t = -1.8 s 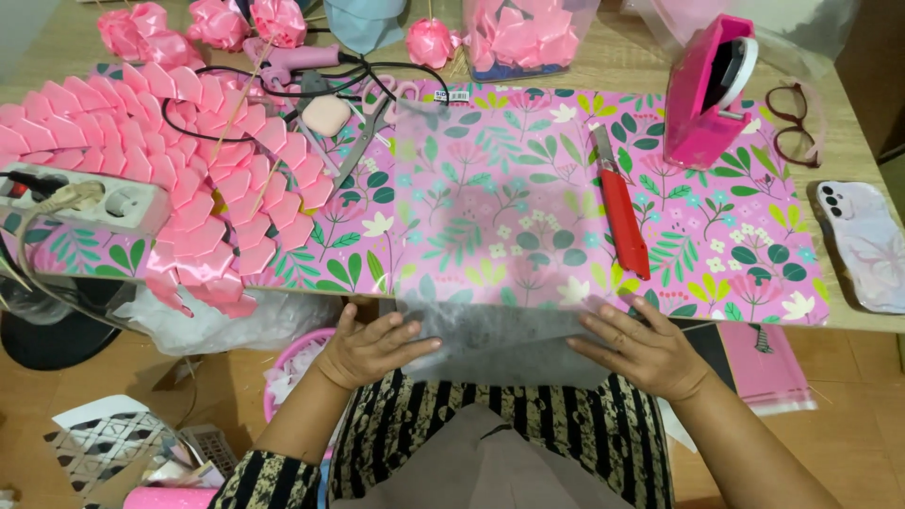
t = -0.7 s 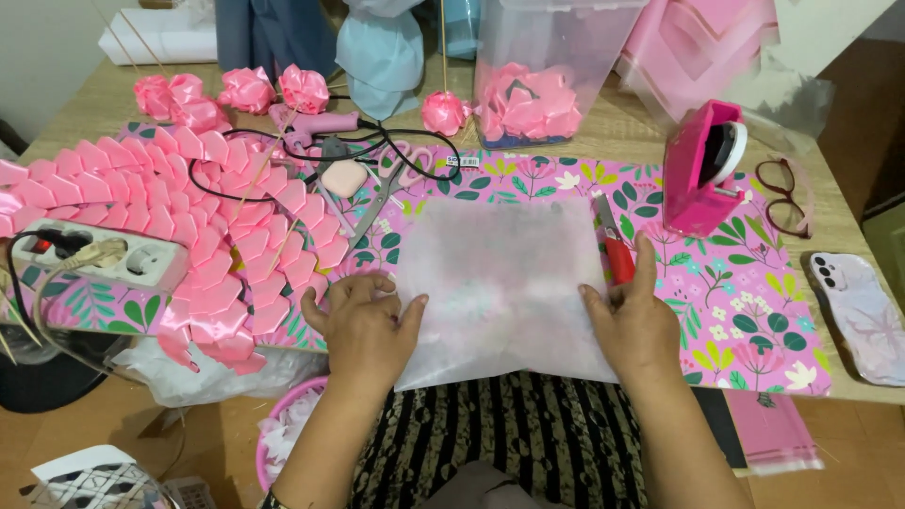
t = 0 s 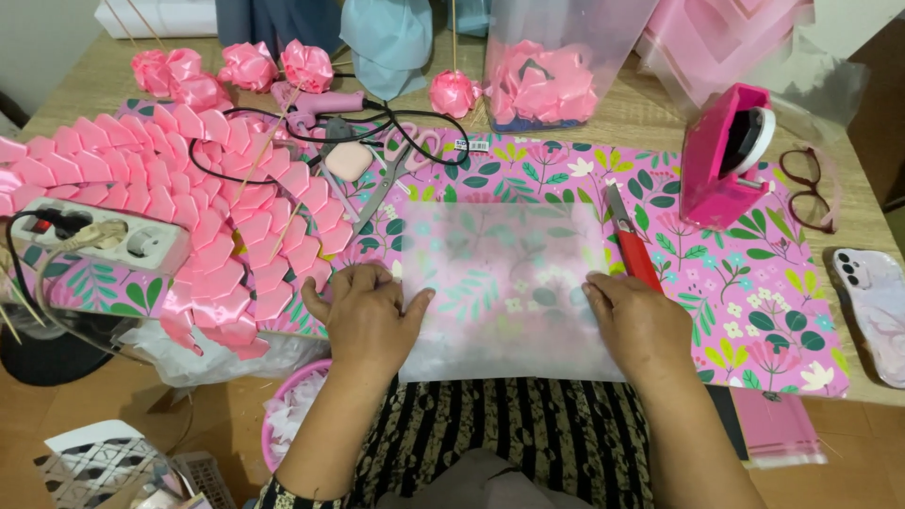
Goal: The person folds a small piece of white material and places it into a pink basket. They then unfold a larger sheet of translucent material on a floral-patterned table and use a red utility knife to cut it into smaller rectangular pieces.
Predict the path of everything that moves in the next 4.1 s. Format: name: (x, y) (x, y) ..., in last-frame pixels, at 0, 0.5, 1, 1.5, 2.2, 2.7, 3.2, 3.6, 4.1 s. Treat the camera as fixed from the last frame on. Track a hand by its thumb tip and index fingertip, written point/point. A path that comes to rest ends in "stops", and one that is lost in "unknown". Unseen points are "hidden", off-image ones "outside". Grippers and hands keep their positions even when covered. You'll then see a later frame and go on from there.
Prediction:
translucent white sheet: (506, 291) (514, 289) (504, 285) (510, 287) (505, 288) (510, 291) (523, 338) (527, 370) (570, 387)
left hand: (425, 295)/(398, 310) (480, 324)/(457, 273) (492, 333)/(468, 277) (491, 334)/(468, 272) (427, 363)/(452, 343) (418, 360)/(445, 338) (472, 430)/(481, 426) (496, 495)/(508, 482) (438, 414)/(465, 405)
right hand: (587, 295)/(591, 281) (590, 294)/(592, 281) (569, 295)/(586, 266) (543, 421)/(571, 357) (609, 373)/(598, 353) (613, 403)/(630, 377) (584, 383)/(552, 397) (585, 409)/(562, 403) (619, 388)/(614, 371)

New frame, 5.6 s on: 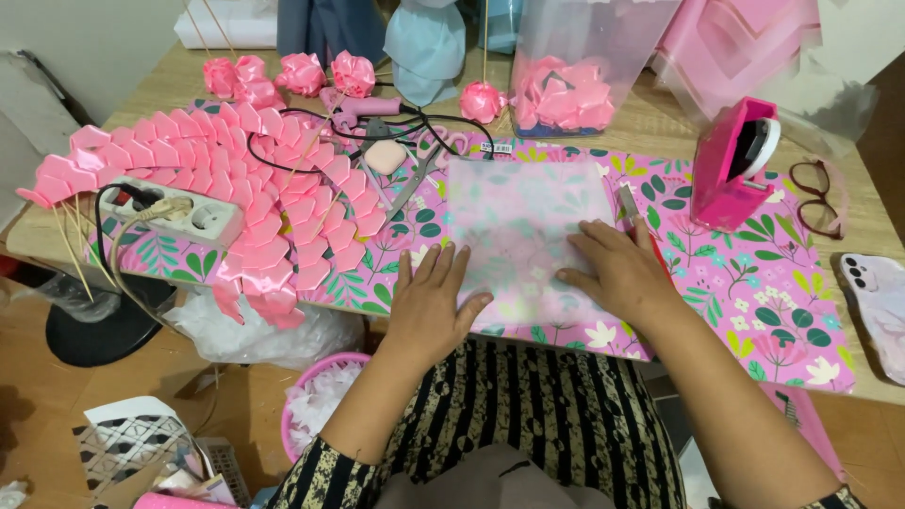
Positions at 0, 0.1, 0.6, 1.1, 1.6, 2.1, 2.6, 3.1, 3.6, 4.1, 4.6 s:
red utility knife: (642, 238) (642, 238) (642, 238) (642, 238) (642, 238) (687, 274) (674, 400) (640, 349) (646, 349) (656, 327) (660, 304)
left hand: (492, 296)/(466, 253) (494, 296)/(467, 248) (491, 296)/(462, 245) (495, 280)/(468, 237) (524, 266)/(500, 232) stops
right hand: (561, 273)/(572, 238) (559, 273)/(570, 238) (552, 270)/(566, 237) (550, 271)/(564, 238) (566, 270)/(580, 223) (685, 308)/(697, 278) (658, 440)/(676, 391) (636, 378)/(646, 343) (644, 383)/(651, 347) (650, 368)/(660, 332) (654, 351)/(662, 323)

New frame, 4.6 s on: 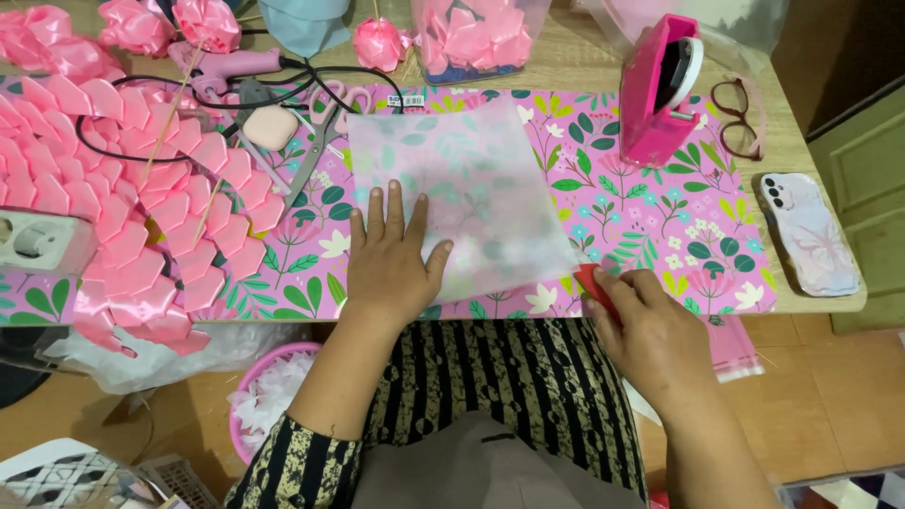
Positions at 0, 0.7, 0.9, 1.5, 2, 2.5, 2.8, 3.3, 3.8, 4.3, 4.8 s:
red utility knife: (591, 283) (587, 258) (583, 251) (583, 230) (582, 215) (567, 196) (564, 193) (577, 187) (571, 171) (557, 160) (559, 151)
right hand: (593, 305)/(598, 274) (597, 286)/(598, 256) (594, 283)/(592, 253) (591, 261)/(591, 235) (594, 244)/(594, 220) (577, 226)/(575, 199) (580, 223)/(576, 196) (591, 217)/(588, 193) (583, 199)/(578, 173) (567, 185)/(561, 157) (569, 176)/(566, 150)

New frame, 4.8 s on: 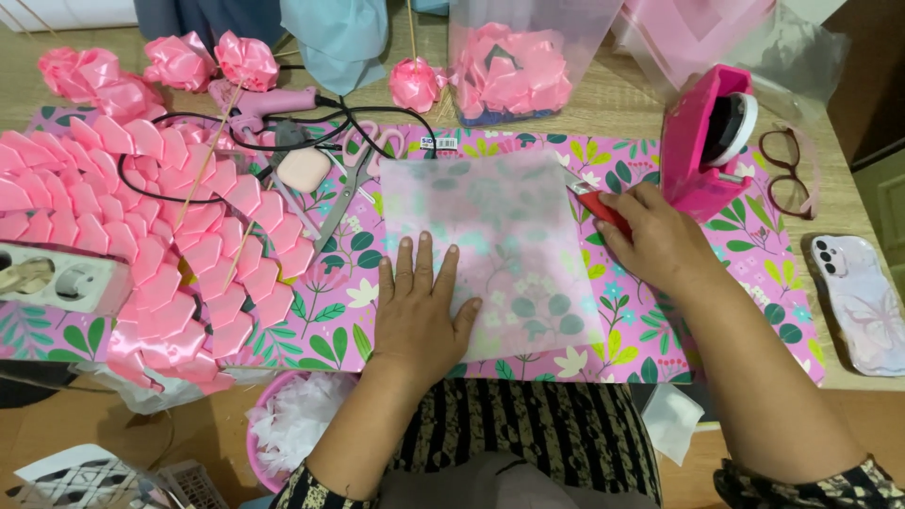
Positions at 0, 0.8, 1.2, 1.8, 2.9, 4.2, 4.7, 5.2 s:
translucent white sheet: (489, 257) (492, 259) (490, 269) (497, 311) (506, 309) (505, 307) (514, 303) (516, 304)
red utility knife: (597, 206) (599, 178) (632, 211) stops
left hand: (479, 297)/(451, 249) (477, 298)/(449, 250) (451, 313)/(432, 251) (436, 393)/(450, 389) (432, 302)/(383, 247) (430, 298)/(418, 295) (492, 304)/(469, 259) (506, 314)/(482, 264)
right hand: (604, 226)/(602, 198) (601, 197)/(606, 171) (580, 281)/(590, 220) (603, 393)/(591, 377) (588, 292)/(611, 247) (587, 285)/(585, 269) (589, 279)/(586, 263) (604, 274)/(596, 255)

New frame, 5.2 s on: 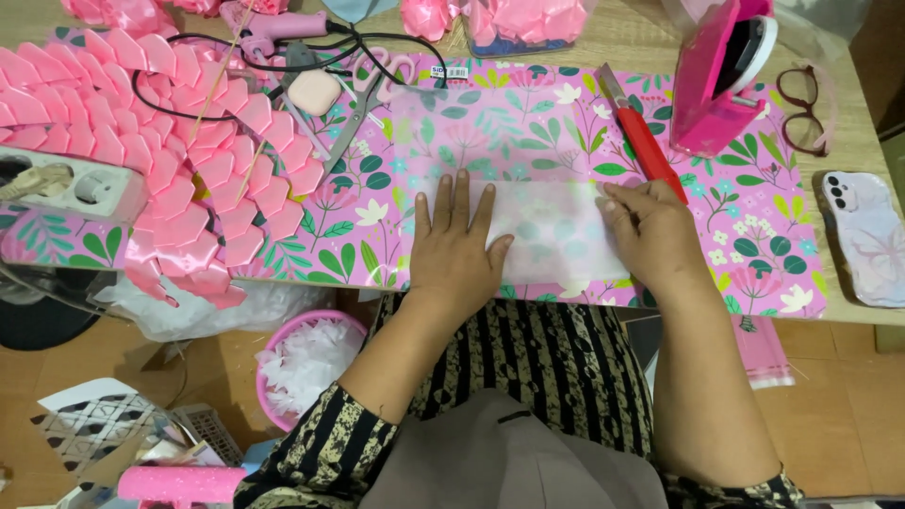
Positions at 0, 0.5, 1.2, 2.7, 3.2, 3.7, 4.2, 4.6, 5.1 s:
translucent white sheet: (520, 232) (516, 232) (509, 233) (507, 280) (518, 162) (519, 183) stops
left hand: (510, 234)/(488, 188) (510, 235)/(487, 186) (431, 244)/(404, 191) (485, 377)/(489, 372) (488, 369)/(478, 338) (476, 312)/(466, 269) (490, 308)/(483, 268) (492, 289)/(485, 251) (522, 201)/(508, 159)
right hand: (609, 205)/(603, 188) (488, 360)/(527, 253) (548, 334)/(589, 252) (552, 266)/(559, 268) (566, 142)/(568, 97) (525, 195)/(530, 154) (535, 214)/(534, 178) stops

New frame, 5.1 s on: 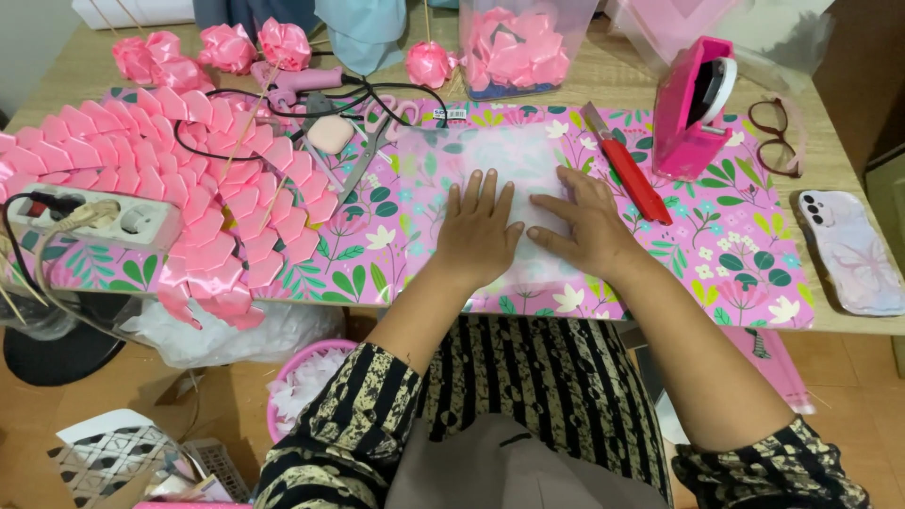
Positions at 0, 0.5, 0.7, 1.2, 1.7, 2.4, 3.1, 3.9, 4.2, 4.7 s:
red utility knife: (628, 170) (628, 170) (628, 170) (628, 170) (628, 170) (628, 170) (628, 170) (635, 197) (613, 305) (595, 358)
right hand: (534, 236)/(533, 199) (535, 207)/(551, 175) (529, 187)/(551, 159) (516, 160)/(542, 139) (516, 165)/(539, 137) (539, 191)/(543, 163) (573, 278)/(579, 274) (641, 231)/(649, 189) (630, 360)/(626, 301) (610, 404)/(602, 342)

